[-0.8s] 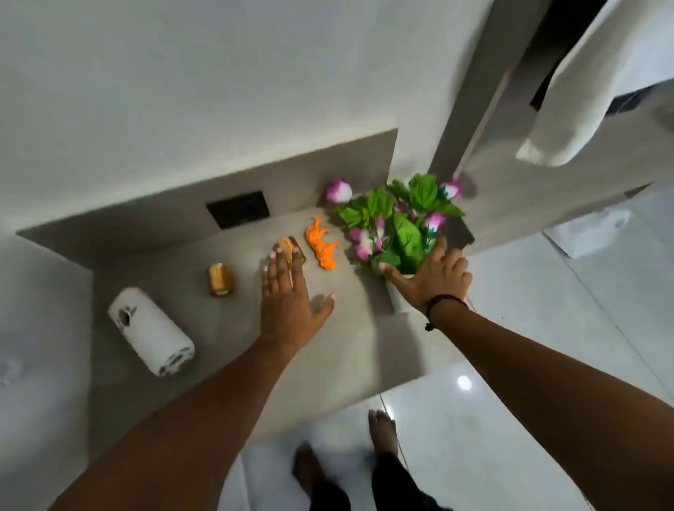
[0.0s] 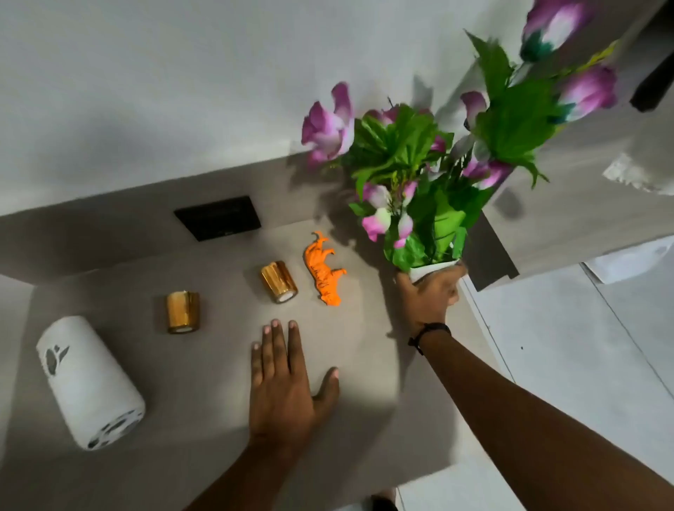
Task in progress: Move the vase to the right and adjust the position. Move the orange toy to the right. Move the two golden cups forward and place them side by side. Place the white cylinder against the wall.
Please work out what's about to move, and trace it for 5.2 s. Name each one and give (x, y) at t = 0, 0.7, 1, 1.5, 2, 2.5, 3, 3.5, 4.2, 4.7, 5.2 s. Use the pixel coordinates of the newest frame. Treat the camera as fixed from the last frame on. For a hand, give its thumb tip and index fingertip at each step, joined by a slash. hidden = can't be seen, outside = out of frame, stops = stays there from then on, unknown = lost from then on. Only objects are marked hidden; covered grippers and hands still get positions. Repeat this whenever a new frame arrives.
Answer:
white vase with purple flowers: (434, 216) (421, 206) stops
orange toy tiger: (322, 271) (322, 271) (319, 264) (340, 249) stops
golden candle cup: (182, 311) (182, 311) (182, 311) (182, 311) (198, 299) (204, 274) stops
golden candle cup: (279, 281) (279, 281) (279, 281) (279, 281) (274, 273) (268, 254) stops
white cylinder air freshener: (91, 381) (91, 381) (91, 381) (91, 381) (91, 381) (91, 381) (91, 381) (92, 366) (22, 311) (12, 282) outside
left hand: (330, 369)/(289, 324) (332, 357)/(289, 315) (332, 357)/(287, 315) (306, 357)/(265, 327) (218, 301)/(203, 314) (224, 285)/(192, 282) (112, 350)/(14, 347) (112, 363)/(80, 377) (85, 312)/(14, 335) (68, 296)/(18, 312) (82, 325)/(61, 343)
right hand: (399, 270)/(441, 263) (322, 310)/(344, 287) (329, 290)/(336, 280) (355, 272)/(370, 281) (260, 282)/(288, 267) (253, 271)/(279, 243) (227, 359)/(226, 315) (224, 362)/(224, 318) (220, 364)/(222, 317) (219, 367)/(222, 321) (242, 325)/(270, 289)

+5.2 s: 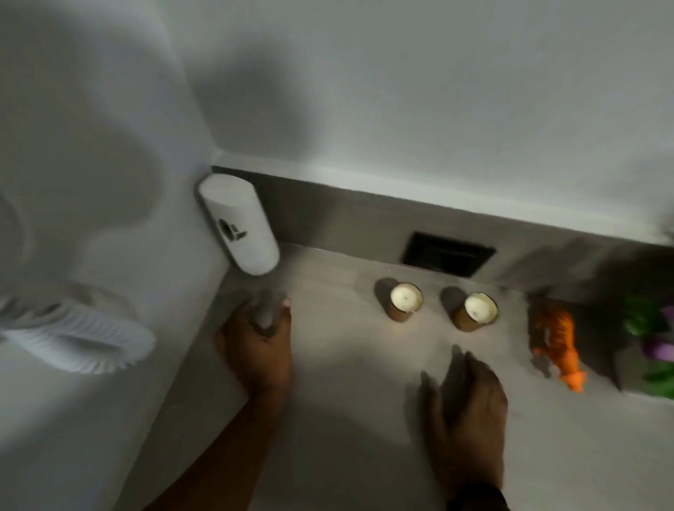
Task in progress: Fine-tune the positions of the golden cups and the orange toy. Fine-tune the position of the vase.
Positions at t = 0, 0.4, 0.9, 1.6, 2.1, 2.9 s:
white vase with purple flowers: (653, 356) (653, 356) (653, 356) (653, 356) (653, 356) outside
orange toy tiger: (560, 346) (560, 346) (560, 346) (554, 342) (548, 339) (543, 338)
golden candle cup: (404, 301) (404, 301) (400, 281) stops
golden candle cup: (476, 312) (479, 312) (474, 298) stops
left hand: (288, 296)/(259, 300) (414, 318)/(378, 297) (415, 297)/(378, 284) (454, 375)/(409, 321) (456, 375)/(410, 320) (449, 373)/(405, 322)
right hand: (427, 375)/(463, 349) (459, 324)/(485, 314) (457, 314)/(482, 301) (553, 356)/(577, 363) (552, 359)/(579, 364) (616, 368)/outside

